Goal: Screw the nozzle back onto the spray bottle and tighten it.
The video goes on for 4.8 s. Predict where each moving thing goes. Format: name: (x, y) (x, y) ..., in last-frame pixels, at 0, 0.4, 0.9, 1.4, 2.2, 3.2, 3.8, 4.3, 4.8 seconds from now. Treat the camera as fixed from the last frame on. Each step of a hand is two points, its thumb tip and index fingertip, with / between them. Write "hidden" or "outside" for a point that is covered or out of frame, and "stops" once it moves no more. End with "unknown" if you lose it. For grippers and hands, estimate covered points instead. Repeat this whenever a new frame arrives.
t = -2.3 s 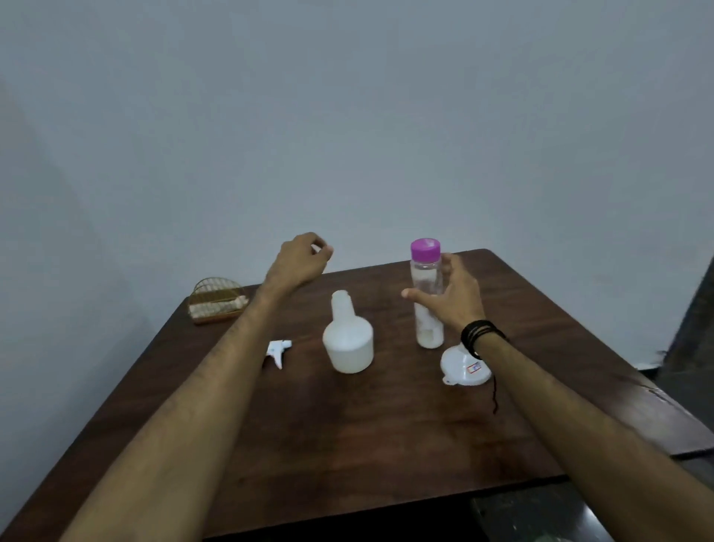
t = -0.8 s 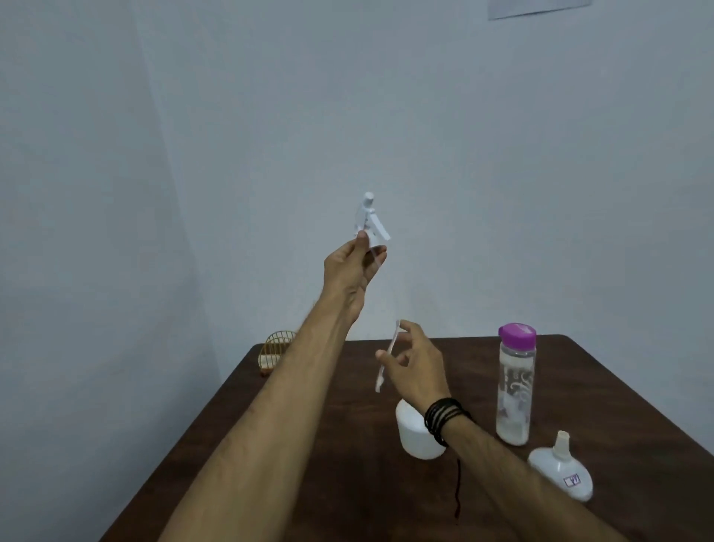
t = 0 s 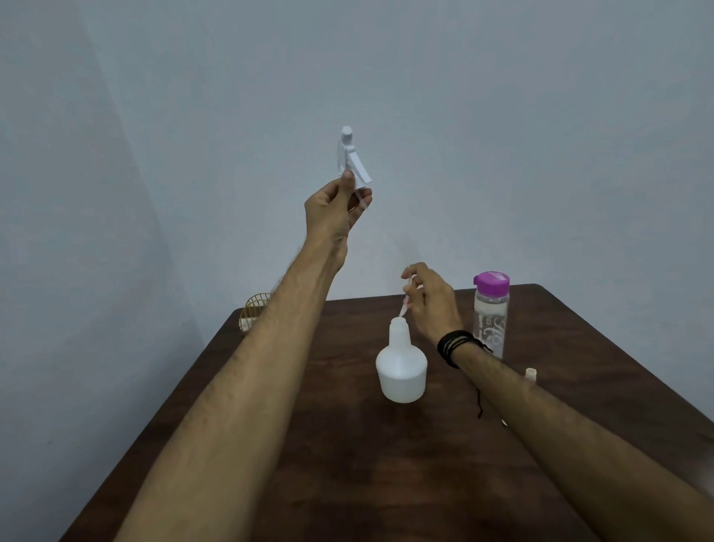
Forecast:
white trigger spray nozzle: (349, 156) (369, 189) (410, 293) (399, 313) (396, 314) (380, 314) stops
translucent white spray bottle: (402, 368) (402, 368) (400, 377) (398, 377) (403, 381) (396, 384) (398, 367) stops
clear water bottle with purple cap: (490, 317) (490, 317) (490, 317) (490, 317) (490, 317) (490, 317) (490, 317) (486, 321) (478, 277)
white plastic funnel: (531, 380) (531, 380) (531, 380) (531, 380) (531, 380) (531, 380) (533, 391) (535, 398) (536, 310)
left hand: (350, 176)/(360, 181) (363, 206)/(371, 216) (411, 306)/(400, 312) (399, 320)/(405, 313) (413, 324)/(409, 317) (397, 327)/(390, 319) (441, 361)/(394, 352) (522, 366)/(462, 340) (509, 308)/(475, 303)
right hand: (418, 285)/(405, 280) (398, 311)/(395, 312) (390, 333)/(393, 324) (389, 339)/(391, 332) (395, 345)/(392, 338) (382, 355)/(389, 340) (488, 357)/(508, 347) (513, 417)/(530, 379) (519, 319)/(541, 309)

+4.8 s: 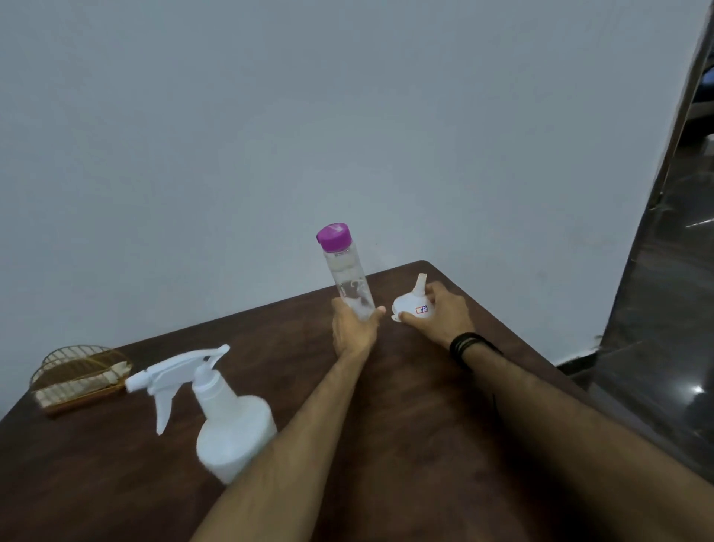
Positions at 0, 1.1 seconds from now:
clear water bottle with purple cap: (348, 273) (345, 257)
white plastic funnel: (413, 303) (399, 283)
left hand: (387, 304)/(353, 303) (374, 366)/(344, 337)
right hand: (399, 316)/(422, 296) (356, 322)/(372, 307)

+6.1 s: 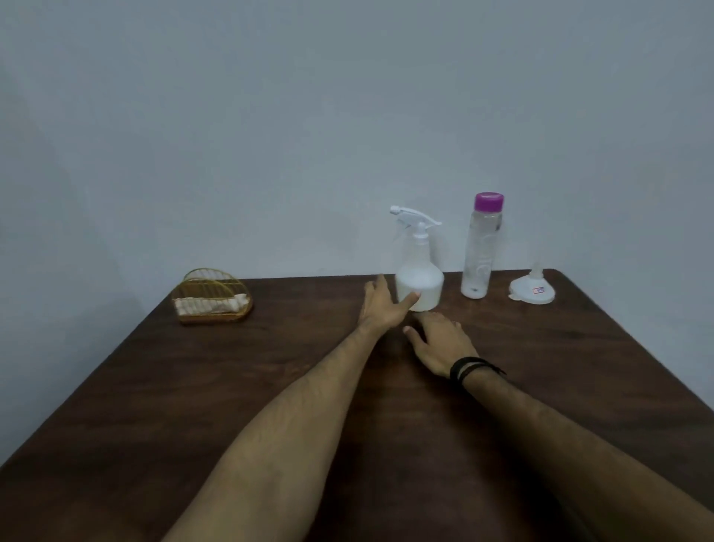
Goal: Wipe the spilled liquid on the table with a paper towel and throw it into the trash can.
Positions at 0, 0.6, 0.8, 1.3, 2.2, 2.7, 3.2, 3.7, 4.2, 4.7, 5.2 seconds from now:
white paper towel: hidden hidden hidden (227, 298) (294, 328) (359, 384) (357, 404) (333, 399) (322, 391) (373, 371) (330, 403)
left hand: (420, 291)/(383, 273) (245, 336)/(234, 329) (244, 335)/(233, 327) (245, 336)/(232, 328) (288, 321)/(288, 326) (283, 369)/(274, 347) (281, 385)/(270, 363) stops
right hand: (406, 327)/(413, 315) (258, 295)/(253, 290) (250, 288)/(238, 288) (241, 294)/(239, 292) (285, 281)/(287, 295) (350, 366)/(346, 351) (356, 386)/(349, 381) (323, 402)/(335, 402) (326, 393)/(324, 394) (387, 365)/(380, 364) (332, 407)/(326, 397)

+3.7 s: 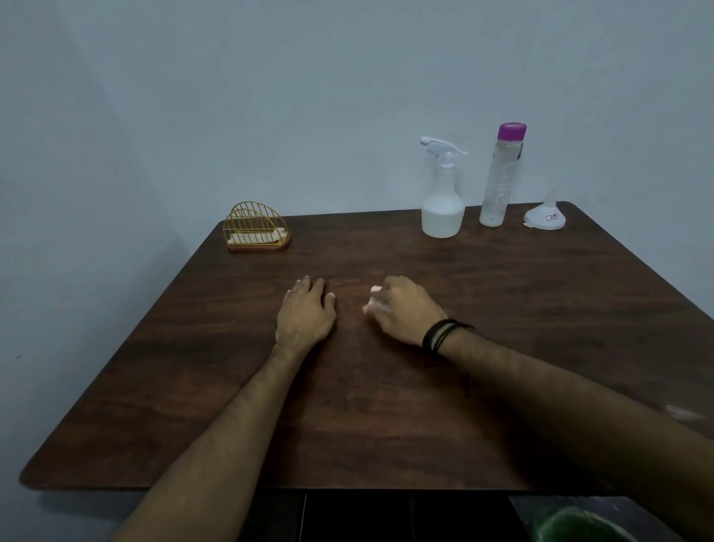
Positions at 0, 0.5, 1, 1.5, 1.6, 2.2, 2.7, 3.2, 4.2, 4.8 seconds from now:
white paper towel: (375, 300) (364, 296) (405, 282) (372, 303) (410, 274) (416, 290) (361, 318) (339, 311) (347, 288) (404, 307)
right hand: (369, 300)/(376, 303) (369, 296)/(366, 299) (417, 276)/(411, 275) (375, 304)/(369, 300) (413, 275)/(409, 272) (424, 294)/(412, 283) (359, 346)/(361, 307) (343, 341)/(339, 303) (353, 310)/(345, 282) (412, 334)/(402, 299)

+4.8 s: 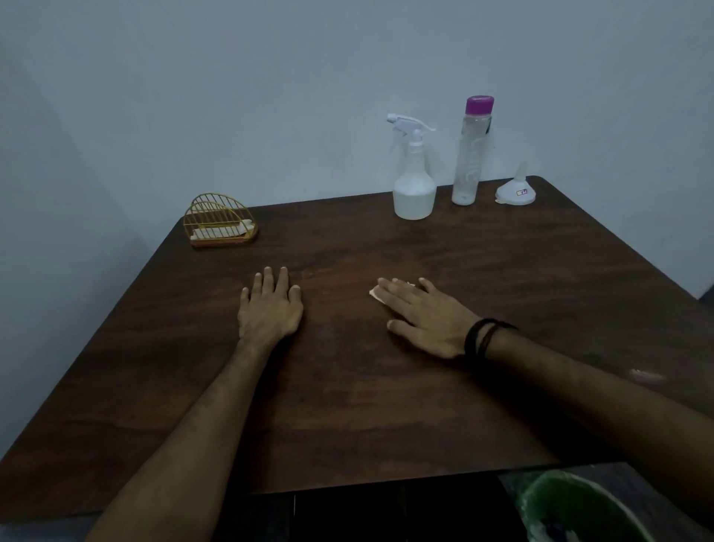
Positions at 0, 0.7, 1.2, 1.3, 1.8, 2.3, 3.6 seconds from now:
white paper towel: (378, 294) (336, 302) (294, 272) (320, 258) (384, 268) (428, 284) outside
left hand: (296, 285)/(281, 266) (296, 285)/(281, 266) (291, 287)/(280, 266) (292, 286)/(280, 266) (323, 283)/(295, 266) (367, 295)/(339, 273) outside
right hand: (388, 321)/(376, 286) (347, 325)/(336, 294) (303, 286)/(294, 266) (331, 274)/(318, 254) (390, 284)/(384, 260) (438, 291)/(424, 276) outside

